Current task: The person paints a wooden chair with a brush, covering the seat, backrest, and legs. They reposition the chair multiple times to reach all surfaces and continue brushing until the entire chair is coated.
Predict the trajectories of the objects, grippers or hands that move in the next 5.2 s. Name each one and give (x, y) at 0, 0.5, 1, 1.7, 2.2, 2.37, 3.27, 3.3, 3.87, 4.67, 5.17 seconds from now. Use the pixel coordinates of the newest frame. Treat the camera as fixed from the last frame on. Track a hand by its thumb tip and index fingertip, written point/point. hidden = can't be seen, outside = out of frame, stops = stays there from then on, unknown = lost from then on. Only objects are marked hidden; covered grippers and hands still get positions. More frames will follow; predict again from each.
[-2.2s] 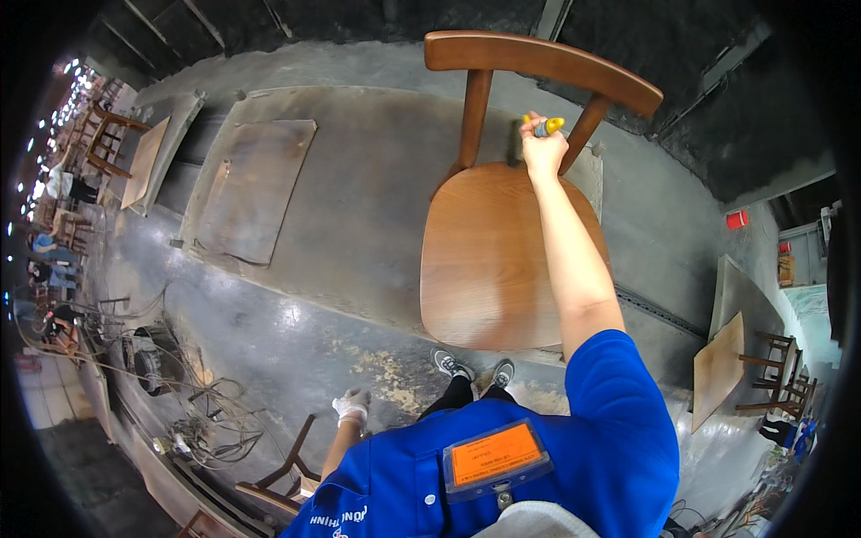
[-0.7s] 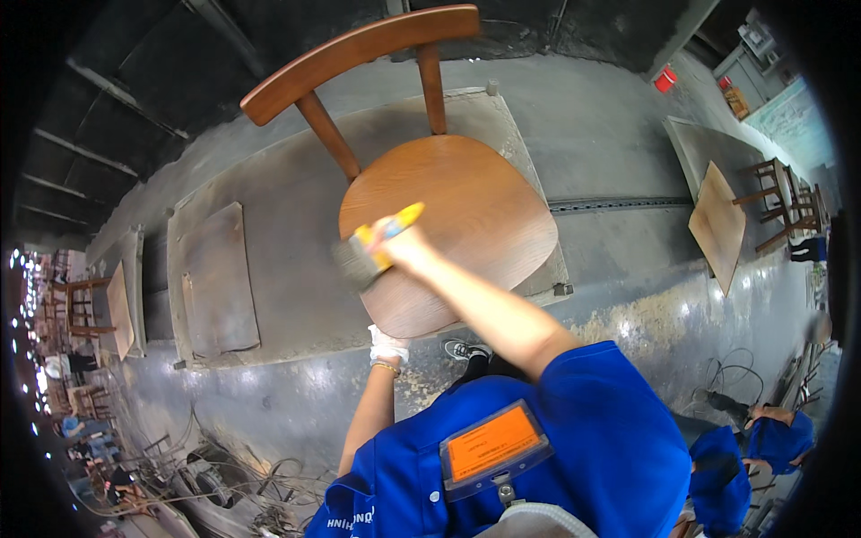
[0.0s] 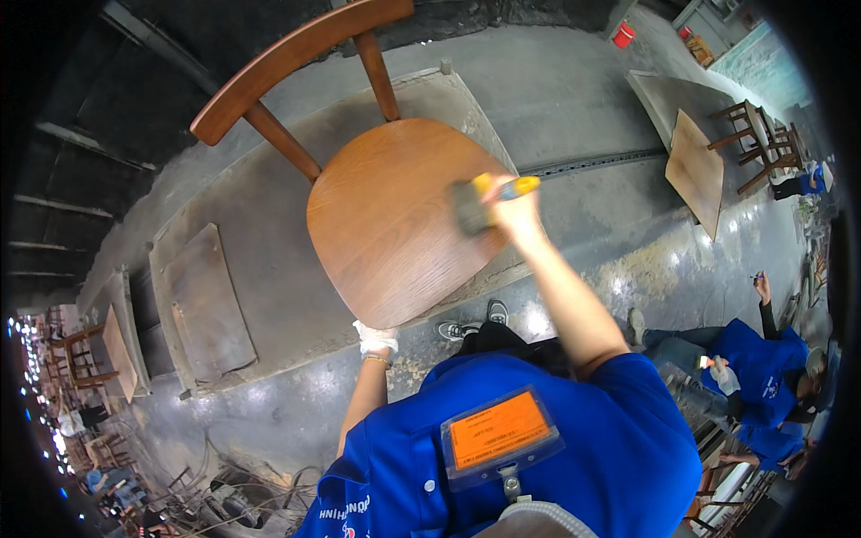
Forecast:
brown wooden chair: (401, 208) (407, 210) (405, 210) (404, 191) (368, 146) (358, 145) (340, 142) (340, 140) (345, 142) (386, 178) (359, 172)
yellow-handled paintbrush: (488, 196) (449, 258) (406, 287) (573, 181) (549, 236) (523, 165) (475, 113) (471, 116) (370, 175) (389, 276) (386, 276)
left hand: (389, 307)/(378, 300) (386, 306)/(371, 294) (391, 310)/(370, 296) (365, 295)/(355, 291) (318, 236)/(305, 233) (311, 227)/(297, 227) (296, 208)/(262, 231) (296, 209)/(263, 232) (311, 216)/(303, 222) (282, 245)/(309, 231) (295, 227)/(296, 226)
right hand: (478, 199)/(478, 201) (448, 261)/(452, 266) (419, 296)/(418, 293) (582, 179)/(592, 178) (548, 217)/(559, 216) (516, 154)/(528, 157) (460, 112)/(467, 123) (453, 116)/(459, 128) (353, 175)/(355, 177) (400, 285)/(415, 282) (396, 295)/(409, 293)

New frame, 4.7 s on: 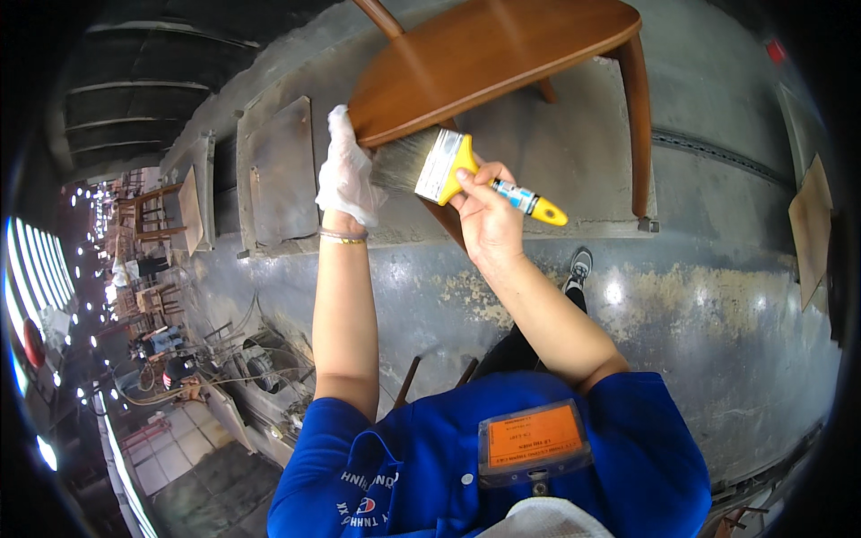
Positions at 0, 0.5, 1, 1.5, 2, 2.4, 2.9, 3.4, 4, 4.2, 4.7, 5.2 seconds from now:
brown wooden chair: (484, 65) (454, 53) (453, 60) (477, 45) (499, 79) (521, 129) (541, 160) (511, 112) (534, 78) (550, 65) (545, 79) (482, 38)
yellow-handled paintbrush: (460, 172) (460, 173) (478, 207) (658, 136) (659, 274) (665, 304) (692, 326) (723, 315) (698, 274) (689, 269) (706, 200) (650, 197)
left hand: (338, 110)/(379, 103) (358, 93)/(366, 95) (362, 104)/(377, 97) (350, 97)/(367, 94) (346, 117)/(401, 107) (433, 165)/(458, 166) (496, 154)/(496, 157) (515, 152)/(501, 153) (455, 184)/(418, 175) (373, 109)/(370, 108) (291, 100)/(311, 114) (266, 22)/(267, 37)
right hand: (470, 185)/(489, 188) (465, 197)/(481, 200) (482, 223)/(494, 227) (653, 157)/(664, 168) (660, 270)/(668, 273) (667, 301)/(676, 304) (694, 326)/(699, 326) (723, 316)/(727, 312) (699, 278)/(701, 269) (689, 270)/(692, 263) (706, 208)/(715, 214) (643, 176)/(653, 180)

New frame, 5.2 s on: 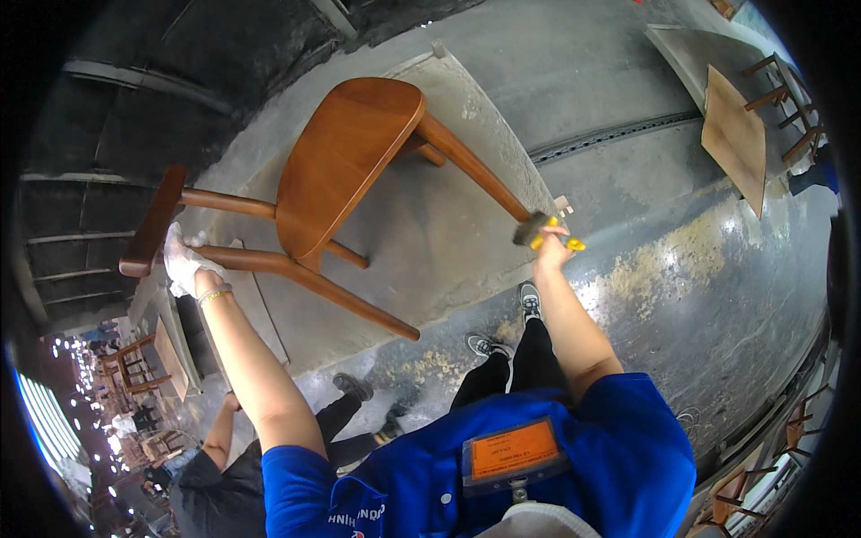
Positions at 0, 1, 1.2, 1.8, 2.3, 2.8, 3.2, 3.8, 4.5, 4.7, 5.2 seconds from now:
brown wooden chair: (343, 168) (318, 161) (317, 156) (315, 158) (324, 153) (327, 164) (313, 185) (332, 171) (429, 147) (417, 142) (408, 125)
yellow-handled paintbrush: (545, 234) (428, 104) (385, 145) (378, 167) (300, 264) (380, 332) (415, 344) (613, 298) (606, 191) (595, 191) (682, 141)
left hand: (174, 225)/(179, 237) (167, 201)/(168, 210) (166, 201)/(168, 208) (168, 197)/(167, 203) (169, 200)/(170, 206) (170, 199)/(171, 208) (166, 206)/(170, 213) (253, 239)/(259, 252) (461, 192)/(454, 191) (461, 184)/(453, 187) (500, 154)/(472, 158)
right hand: (532, 218)/(541, 218) (419, 109)/(430, 113) (372, 159)/(374, 172) (361, 180)/(360, 191) (323, 278)/(324, 285) (397, 342)/(385, 340) (422, 355)/(421, 359) (609, 294)/(609, 289) (611, 216)/(625, 221) (603, 216)/(625, 226) (652, 159)/(658, 179)

